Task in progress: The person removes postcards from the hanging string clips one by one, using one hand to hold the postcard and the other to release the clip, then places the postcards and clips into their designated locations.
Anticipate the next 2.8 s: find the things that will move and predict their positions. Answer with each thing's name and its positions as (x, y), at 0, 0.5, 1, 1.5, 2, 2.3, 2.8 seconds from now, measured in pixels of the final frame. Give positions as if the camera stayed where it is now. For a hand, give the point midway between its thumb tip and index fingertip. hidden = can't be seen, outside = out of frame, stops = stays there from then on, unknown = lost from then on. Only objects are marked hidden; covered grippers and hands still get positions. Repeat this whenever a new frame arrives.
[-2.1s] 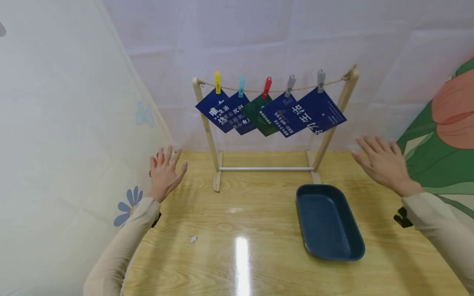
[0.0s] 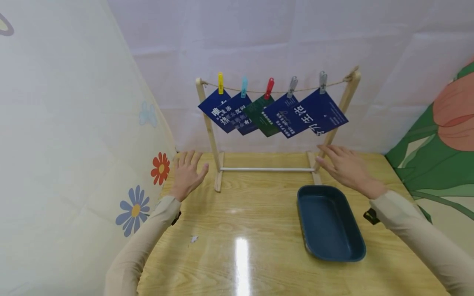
left hand: (214, 159) (219, 156) (227, 149) (228, 143) (229, 139) (231, 138) (232, 136)
right hand: (328, 153) (316, 151) (304, 145) (292, 141) (280, 133) (274, 129) (266, 119)

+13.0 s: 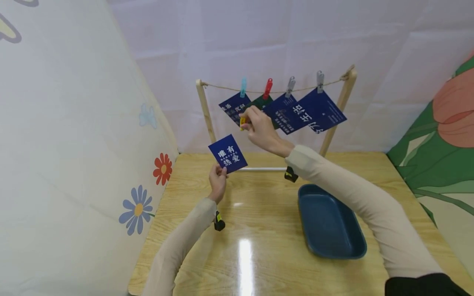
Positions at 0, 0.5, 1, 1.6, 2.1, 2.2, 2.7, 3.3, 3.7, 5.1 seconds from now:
blue postcard with white text 唯有热爱: (228, 155) (231, 163) (230, 168) (232, 175) (236, 182) (236, 183) (237, 188) (238, 194) (237, 197) (239, 205)
yellow clothespin: (243, 122) (249, 129) (257, 138) (269, 152) (280, 164) (282, 166) (290, 173) (301, 182) (305, 190) (312, 201)
left hand: (235, 168) (236, 176) (236, 180) (236, 187) (238, 193) (238, 194) (239, 197) (238, 204) (237, 206) (240, 214)
right hand: (252, 122) (257, 131) (264, 139) (273, 152) (285, 165) (287, 166) (298, 176) (308, 182) (312, 188) (320, 201)

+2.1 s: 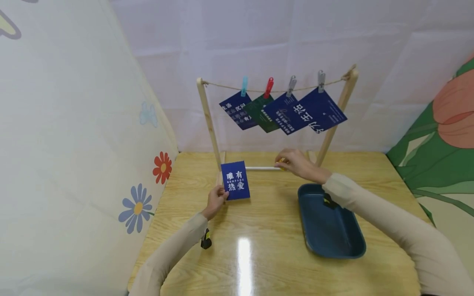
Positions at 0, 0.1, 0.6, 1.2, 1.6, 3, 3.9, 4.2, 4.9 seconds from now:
blue postcard with white text 唯有热爱: (236, 181) (236, 183) (236, 187) (237, 193) (237, 196) (239, 205) (239, 211) stops
yellow clothespin: (280, 164) (282, 165) (290, 172) (301, 182) (305, 190) (312, 201) stops
left hand: (237, 192) (238, 193) (239, 196) (237, 203) (237, 205) (240, 213) stops
right hand: (285, 164) (288, 166) (298, 175) (308, 182) (312, 188) (320, 200) stops

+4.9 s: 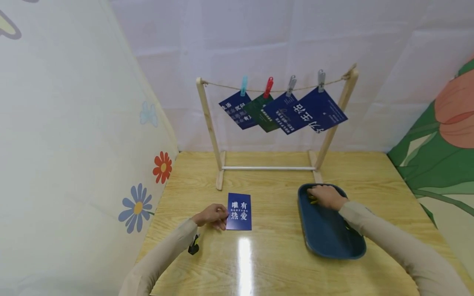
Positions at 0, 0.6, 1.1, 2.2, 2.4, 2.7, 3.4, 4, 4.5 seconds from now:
left hand: (238, 216) (236, 216) (236, 216) (243, 201) (247, 198) (250, 193) (258, 168) (254, 145) (254, 138)
right hand: (322, 197) (323, 196) (324, 194) (312, 176) (306, 173) (300, 169) (284, 152) (275, 139) (268, 126)

